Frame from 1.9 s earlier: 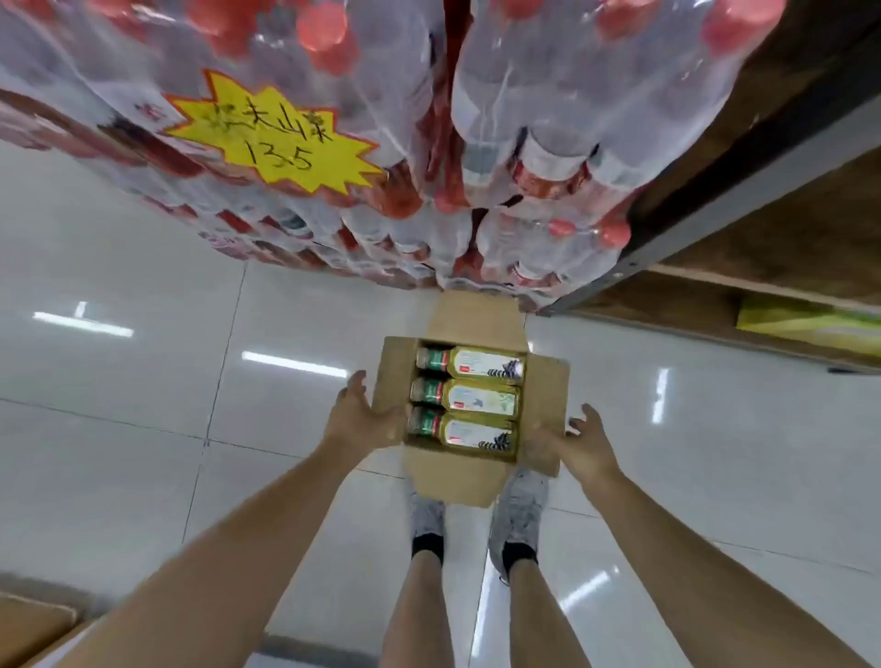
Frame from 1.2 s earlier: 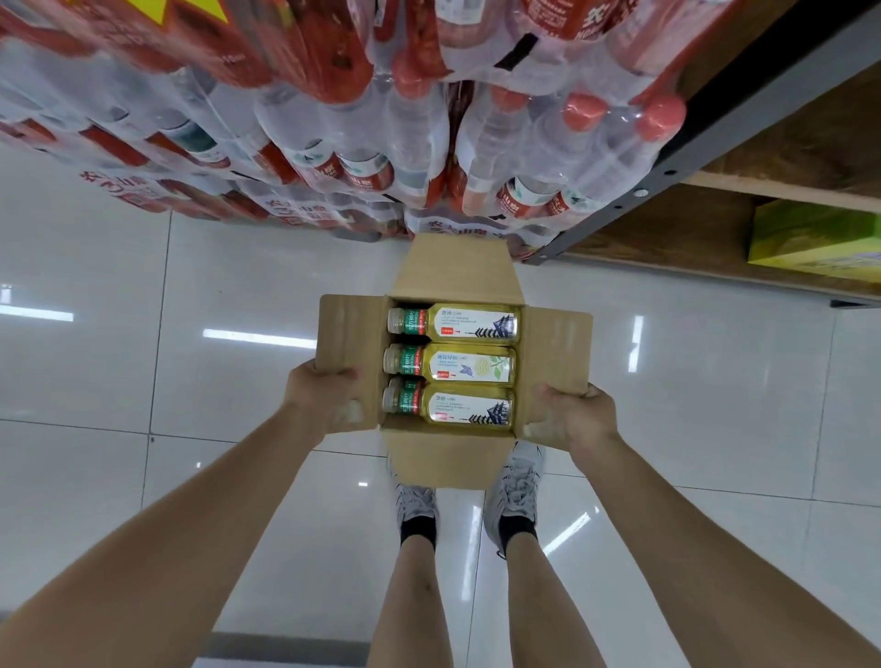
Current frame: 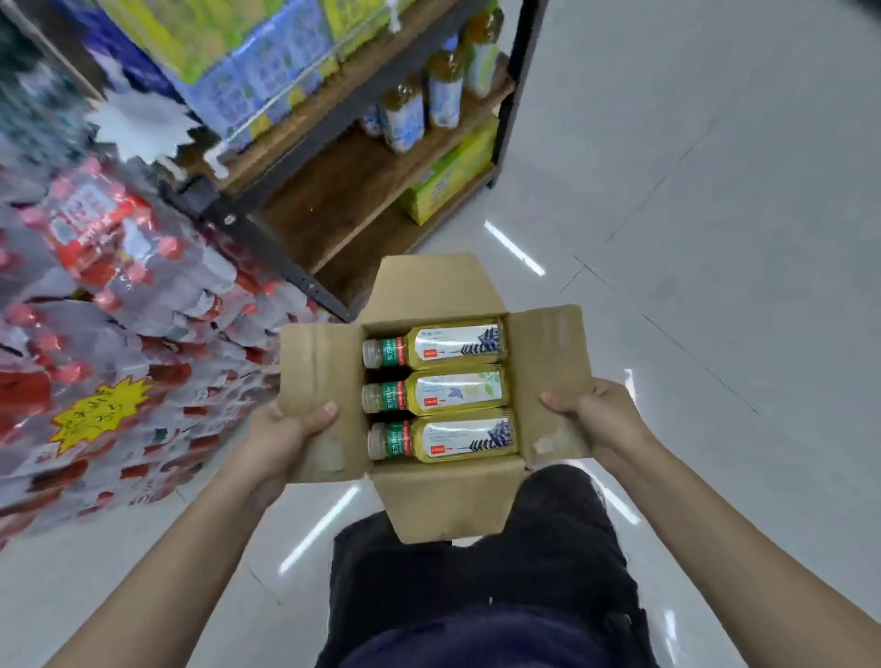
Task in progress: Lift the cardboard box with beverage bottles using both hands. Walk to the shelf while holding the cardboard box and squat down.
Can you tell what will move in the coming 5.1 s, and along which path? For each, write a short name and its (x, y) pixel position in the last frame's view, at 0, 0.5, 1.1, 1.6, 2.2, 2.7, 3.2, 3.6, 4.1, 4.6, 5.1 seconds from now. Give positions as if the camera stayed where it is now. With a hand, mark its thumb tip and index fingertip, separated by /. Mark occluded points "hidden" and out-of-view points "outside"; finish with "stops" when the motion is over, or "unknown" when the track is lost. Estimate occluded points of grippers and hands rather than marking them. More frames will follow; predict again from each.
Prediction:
open cardboard box: (438, 395) (832, 409) outside outside outside outside outside outside outside outside outside
yellow tea bottle with dark-patterned label: (438, 344) outside outside outside outside outside outside outside outside outside outside
yellow tea bottle with flower label: (439, 390) (841, 406) outside outside outside outside outside outside outside outside outside
yellow tea bottle with dark-patterned label: (443, 437) (833, 458) outside outside outside outside outside outside outside outside outside
left hand: (339, 405)/(330, 396) (750, 352)/(709, 339) outside outside outside outside outside outside outside outside outside
right hand: (539, 401)/(547, 390) outside outside outside outside outside outside outside outside outside outside

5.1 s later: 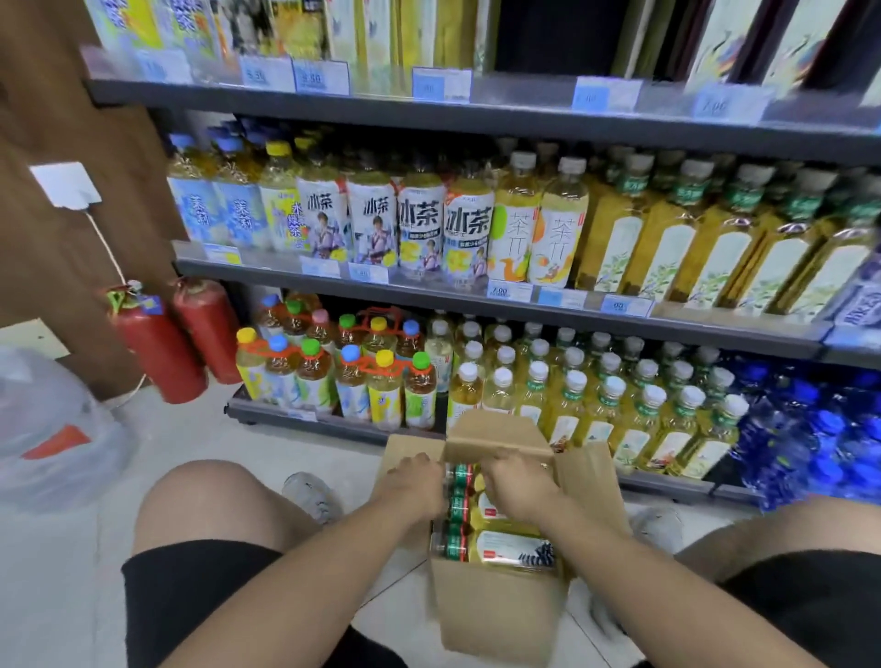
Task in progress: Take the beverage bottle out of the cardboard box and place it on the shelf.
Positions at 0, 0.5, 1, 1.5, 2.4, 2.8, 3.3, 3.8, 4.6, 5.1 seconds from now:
yellow tea bottle with dark-patterned label: (493, 481) (504, 471) (479, 433) (432, 415) (428, 377) (476, 232) outside (551, 16) (553, 19) (559, 20)
yellow tea bottle with flower label: (496, 512) (496, 512) (496, 512) (496, 512) (514, 464) (550, 278) outside (606, 8) (602, 13) (598, 24)
left hand: (444, 498)/(437, 476) (430, 487)/(429, 477) (484, 466)/(463, 444) (449, 436)/(423, 415) (441, 397)/(423, 376) (489, 265)/(468, 228) outside (560, 38)/(547, 18) (551, 45)/(531, 37) (540, 35)/(540, 43)
right hand: (502, 482)/(497, 483) (472, 473)/(460, 466) (454, 434)/(453, 408) (471, 442)/(476, 442) (484, 446)/(486, 431) (532, 253)/(533, 240) outside outside (574, 40)/(585, 50) (590, 65)/(584, 70)

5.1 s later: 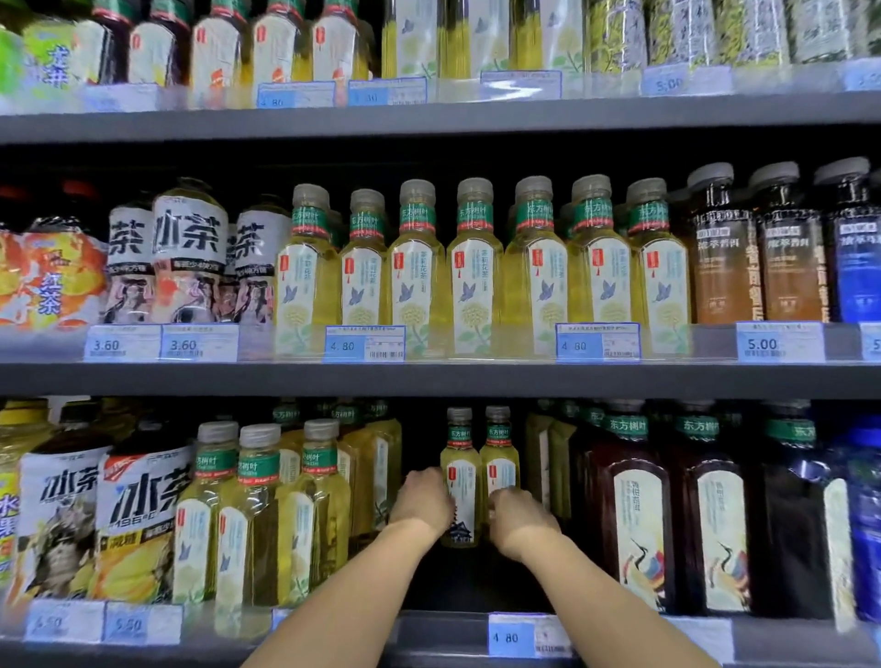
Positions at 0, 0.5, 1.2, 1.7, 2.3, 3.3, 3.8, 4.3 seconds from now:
yellow tea bottle with dark-patterned label: (460, 479) (469, 466) (440, 467) stops
left hand: (444, 491)/(446, 493) (472, 532)/(478, 494) (458, 577)/(466, 593) outside unknown
right hand: (502, 519)/(497, 516) (505, 529)/(493, 494) (479, 596)/(489, 602) outside unknown

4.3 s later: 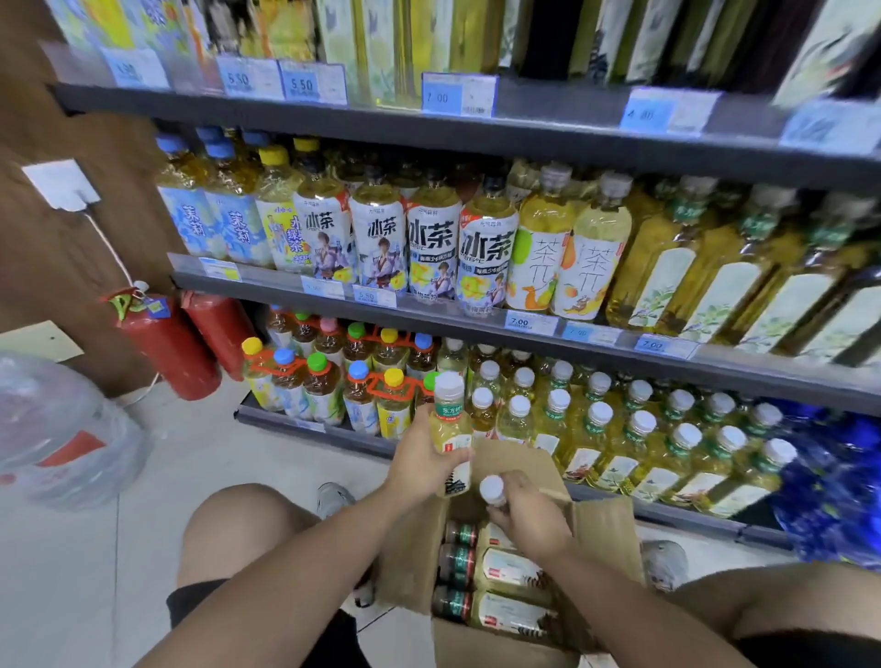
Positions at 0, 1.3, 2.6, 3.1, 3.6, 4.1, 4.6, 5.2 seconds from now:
yellow tea bottle with dark-patterned label: (450, 435) outside outside outside outside outside outside outside
yellow tea bottle with dark-patterned label: (512, 516) outside outside outside outside outside outside outside
left hand: (476, 453)/(444, 410) (634, 4)/outside (581, 39)/(578, 30) (582, 57)/(617, 28) (570, 68)/(585, 43) (586, 73)/(610, 44) (591, 55)/(605, 38) (534, 287)/(521, 301)
right hand: (491, 506)/(497, 485) outside (678, 20)/(662, 27) (646, 10)/(651, 20) (649, 18)/(654, 23) (629, 31)/(654, 40) (643, 11)/(674, 30) (603, 286)/(613, 298)

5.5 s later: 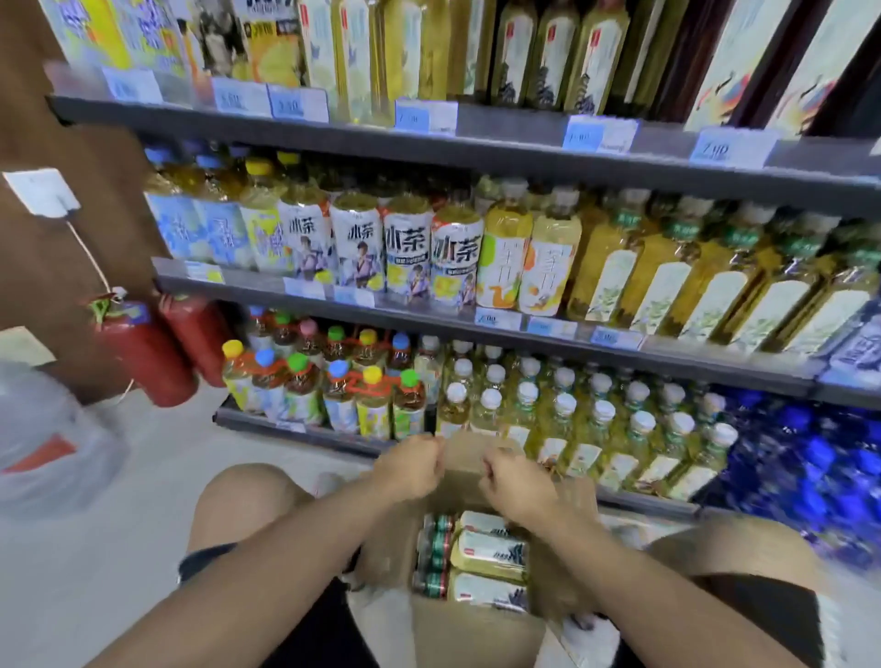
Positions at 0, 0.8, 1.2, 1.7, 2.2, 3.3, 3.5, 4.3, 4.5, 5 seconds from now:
yellow tea bottle with dark-patterned label: (476, 552) (485, 549) (465, 538) (474, 548) (484, 552) (574, 1) outside (527, 39) (525, 43) (522, 33)
yellow tea bottle with dark-patterned label: (475, 523) (478, 519) (484, 516) (507, 524) (511, 519) outside outside (581, 40) (576, 46) (564, 39)
left hand: (435, 467)/(433, 468) (413, 528)/(422, 511) (438, 526)/(436, 512) (474, 520)/(456, 507) (493, 522)/(483, 511) outside outside (536, 87)/(512, 60) (533, 79)/(495, 49) (498, 56)/(499, 59)
right hand: (488, 474)/(487, 468) (438, 592)/(445, 561) (446, 529)/(452, 506) (501, 522)/(488, 499) (501, 503)/(508, 467) outside outside (558, 85)/(573, 70) (553, 89)/(577, 73) (578, 63)/(581, 67)

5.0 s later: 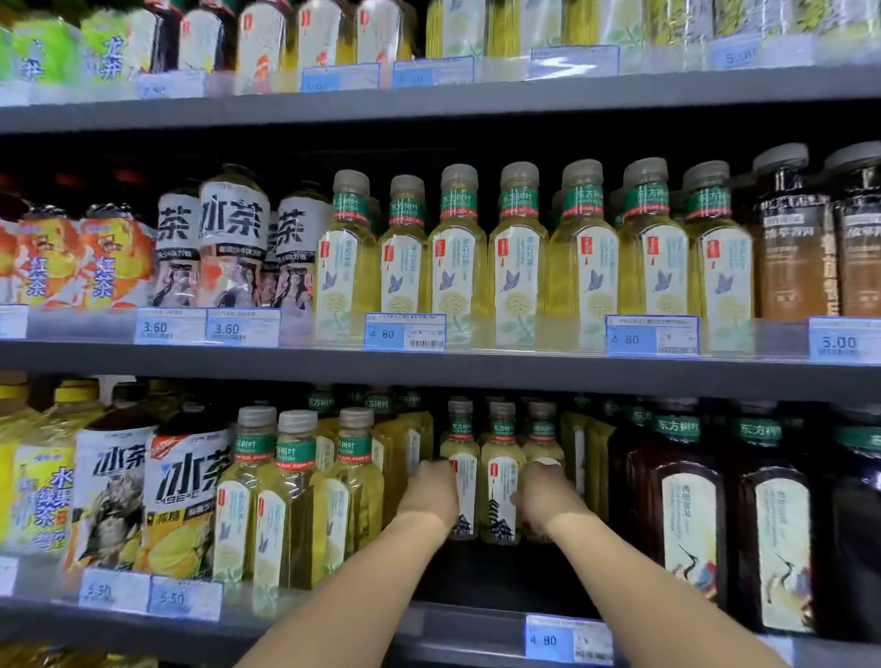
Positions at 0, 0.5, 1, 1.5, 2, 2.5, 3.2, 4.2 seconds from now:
yellow tea bottle with dark-patterned label: (501, 472) (502, 470) (501, 494) (501, 494) (501, 494) (501, 494) (501, 494) hidden
yellow tea bottle with dark-patterned label: hidden hidden hidden hidden hidden outside outside (491, 534)
yellow tea bottle with dark-patterned label: hidden hidden hidden hidden outside outside outside (565, 527)
left hand: (439, 487)/(440, 486) (448, 496)/(447, 489) outside outside outside outside outside (501, 508)/(492, 470)
right hand: (520, 492)/(524, 492) (514, 493)/(522, 495) outside outside unknown

